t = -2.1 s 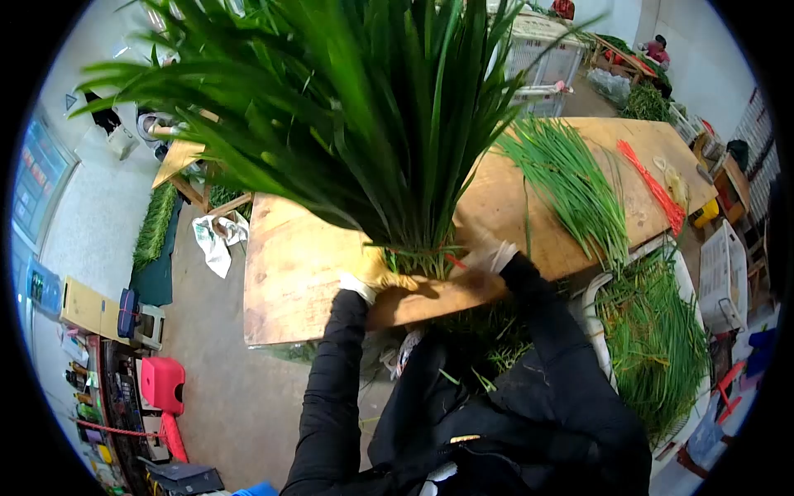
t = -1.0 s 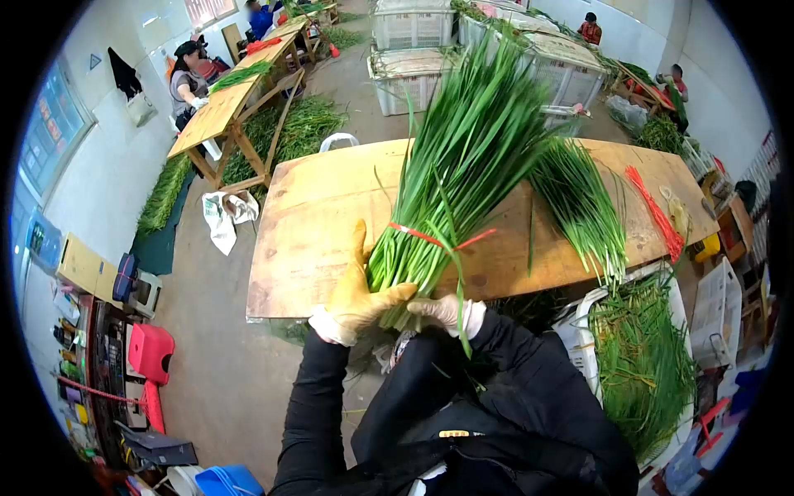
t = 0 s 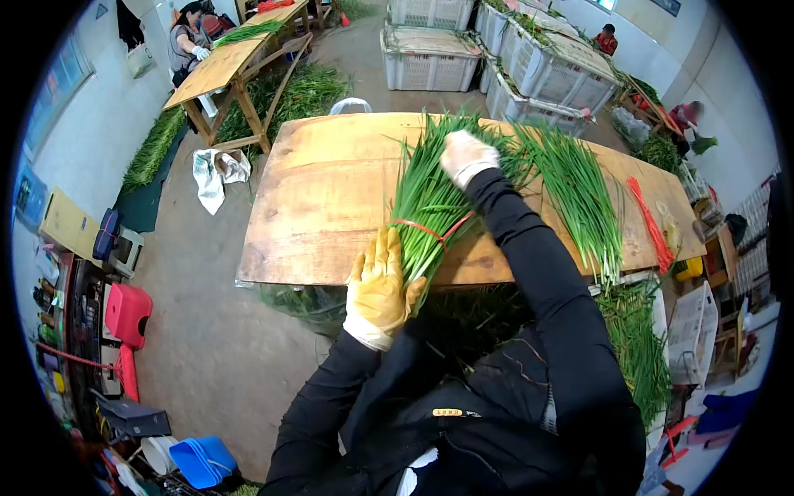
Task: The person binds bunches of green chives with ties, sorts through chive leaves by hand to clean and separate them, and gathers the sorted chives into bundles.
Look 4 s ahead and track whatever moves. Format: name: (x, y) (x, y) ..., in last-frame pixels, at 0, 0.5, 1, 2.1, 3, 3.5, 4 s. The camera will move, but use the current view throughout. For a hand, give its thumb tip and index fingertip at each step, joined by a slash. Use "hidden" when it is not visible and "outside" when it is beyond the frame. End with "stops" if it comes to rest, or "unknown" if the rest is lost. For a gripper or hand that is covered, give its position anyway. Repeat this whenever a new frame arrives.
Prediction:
large tied bundle of green chives: (437, 198) (426, 201) (429, 196) (424, 195) (414, 199) (427, 208) (421, 207)
red plastic tie: (438, 237) (431, 234) (428, 230) (429, 229) (400, 209) (401, 209) (392, 216)
left hand: (420, 280)/(391, 232) (387, 266)/(374, 249) (372, 259)/(374, 239) (381, 239)/(382, 229) (376, 258)/(365, 211) (336, 209)/(341, 207) (391, 271)/(374, 214)
right hand: (452, 153)/(456, 154) (459, 205)/(442, 196) (414, 197)/(401, 200) (439, 210)/(432, 200) (456, 188)/(426, 159) (461, 208)/(436, 163) (437, 180)/(429, 162)

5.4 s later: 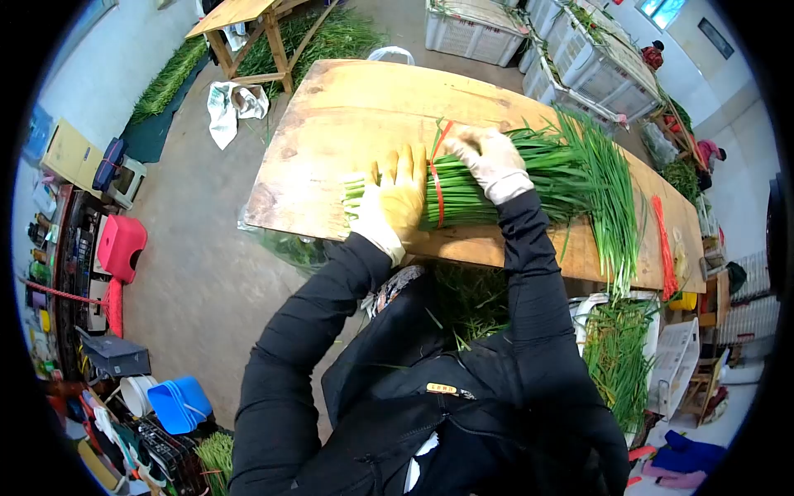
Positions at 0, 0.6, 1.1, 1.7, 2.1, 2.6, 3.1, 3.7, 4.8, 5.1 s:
large tied bundle of green chives: (478, 186) (483, 190) (498, 187) (496, 180) (487, 181) (484, 189) (483, 190) (465, 186) (495, 216) (526, 233)
red plastic tie: (435, 176) (444, 178) (465, 162) (453, 158) (438, 207) (441, 192) (441, 192) (452, 202) (525, 275) (554, 302)
left hand: (425, 231)/(416, 147) (419, 203)/(422, 163) (451, 177)/(445, 173) (447, 239)/(436, 166) (417, 190)/(411, 174) (423, 246)/(400, 169) (381, 169)/(375, 156) (440, 216)/(459, 233) (501, 309)/(487, 276) (550, 309)/(545, 277)
right hand: (445, 148)/(459, 142) (444, 149)/(442, 150) (453, 163)/(454, 155) (455, 158)/(445, 164) (444, 244)/(435, 254) (453, 203)/(463, 168) (446, 256)/(441, 253) (500, 252)/(498, 224) (556, 304)/(512, 281) (569, 328)/(533, 290)

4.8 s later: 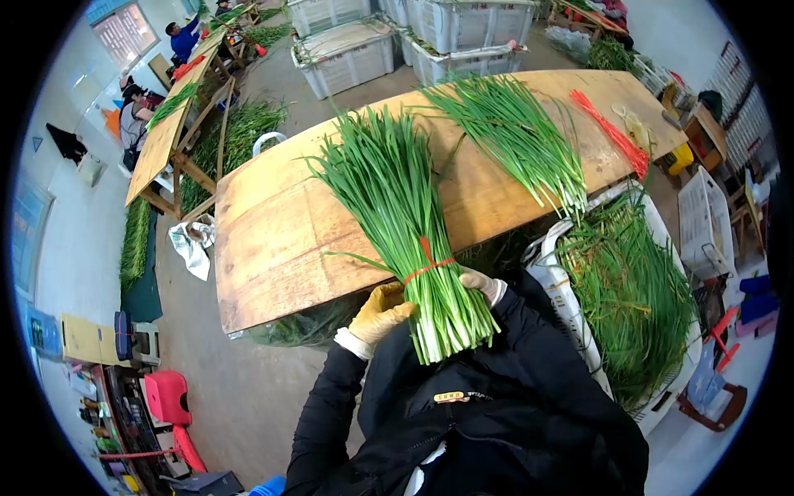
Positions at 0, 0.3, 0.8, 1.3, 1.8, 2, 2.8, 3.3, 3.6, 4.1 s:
large tied bundle of green chives: (403, 223) (440, 220) (561, 198) (704, 270) (679, 466) outside outside (553, 487) (553, 487) hidden
red plastic tie: (429, 265) (472, 273) (565, 320) (653, 406) outside outside outside hidden hidden hidden
left hand: (413, 309)/(408, 283) (447, 289)/(452, 255) (564, 283)/(563, 234) (744, 339)/(744, 292) (727, 366)/(736, 346) (695, 301)/(694, 289) (619, 289)/(616, 265) (594, 357)/(593, 338) (551, 361)/(546, 345) (460, 250)/(464, 244)
right hand: (467, 277)/(423, 277) (502, 289)/(456, 271) (564, 316)/(565, 257) (672, 389)/(698, 353) unknown

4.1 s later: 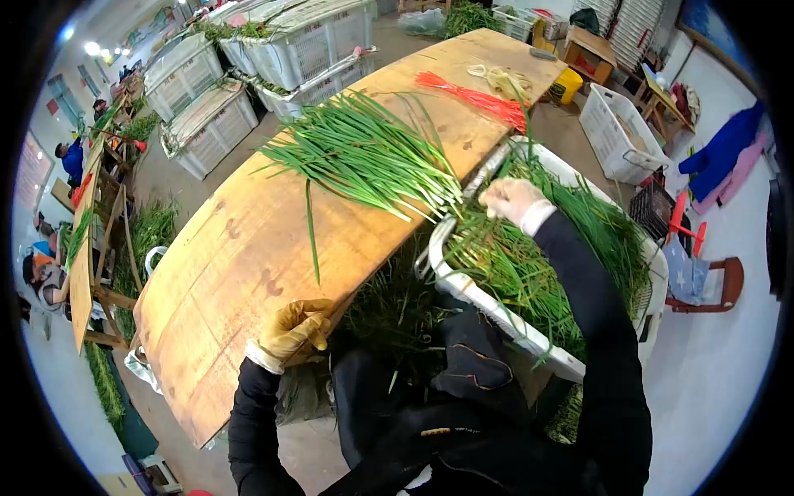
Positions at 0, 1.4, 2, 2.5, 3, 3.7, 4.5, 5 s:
handful of loose green chives: (354, 164) (278, 266) (240, 300) (241, 311) (253, 320) (246, 312) (254, 319) (251, 330)
left hand: (323, 318)/(331, 305) (277, 361)/(284, 346) (294, 350)/(316, 337) (300, 367)/(309, 354) (297, 370)/(296, 357) (294, 346)/(299, 350) (373, 417)/(369, 404) (272, 368)/(281, 337)
right hand: (485, 198)/(490, 201) (345, 260)/(343, 267) (373, 222)/(380, 196) (254, 325)/(247, 297) (247, 311)/(250, 314) (320, 368)/(332, 355) (340, 308)/(347, 311) (339, 408)/(343, 395)

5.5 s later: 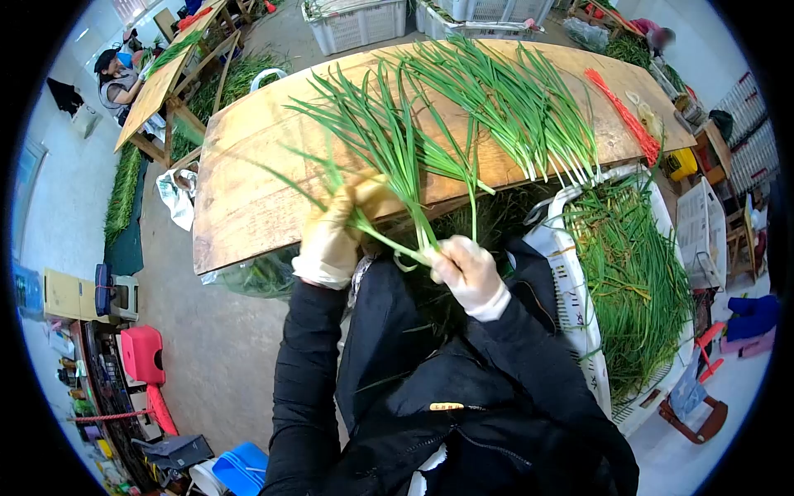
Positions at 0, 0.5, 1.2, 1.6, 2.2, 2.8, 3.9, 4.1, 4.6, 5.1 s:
handful of loose green chives: (395, 155) (388, 148) (387, 145) (387, 145) (387, 145) (387, 145) (387, 145) (402, 147) (422, 139) (435, 162)
few green chive stalks: (341, 211) (339, 199) (295, 191) (294, 197) (356, 187) (301, 172) (304, 170) (305, 168) (307, 177) (307, 177)
left hand: (346, 187)/(368, 177) (340, 188)/(366, 171) (308, 185)/(327, 174) (319, 206)/(333, 192) (385, 183)/(393, 170) (313, 165)/(325, 157) (332, 183)/(318, 164) (325, 179)/(279, 152) (423, 204)/(426, 198) (427, 230)/(439, 236)
right hand: (432, 267)/(433, 261) (421, 236)/(444, 234) (444, 280)/(457, 267) (466, 183)/(467, 191) (417, 254)/(431, 239) (434, 295)/(435, 281) (449, 299)/(450, 272) (444, 223)/(467, 215) (469, 210)/(486, 211) (451, 251)/(459, 249)

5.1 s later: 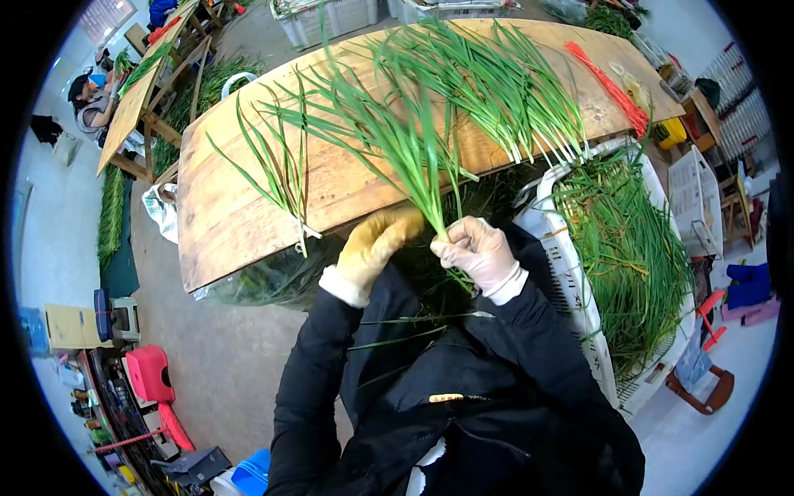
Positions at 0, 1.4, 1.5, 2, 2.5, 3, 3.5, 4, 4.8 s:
handful of loose green chives: (407, 159) (291, 159) stops
small bunch of green chives: (444, 155) (444, 155) (444, 155) (444, 155) (415, 144) (388, 178) (362, 165) (245, 118) (262, 130)
left hand: (408, 229)/(422, 233) (400, 213)/(412, 206) (406, 208)/(415, 200) (415, 200)/(427, 201) (356, 177)/(369, 165) (413, 205)/(415, 198) (400, 194)/(398, 182) (263, 148)/(259, 123) (348, 161)/(308, 121)
right hand: (436, 248)/(444, 244) (412, 237)/(428, 236) (423, 249)/(441, 251) (450, 225)/(447, 229) (461, 186)/(472, 179) (430, 243)/(436, 241) (454, 274)/(459, 249) (455, 268)/(459, 253) (492, 208)/(486, 202)

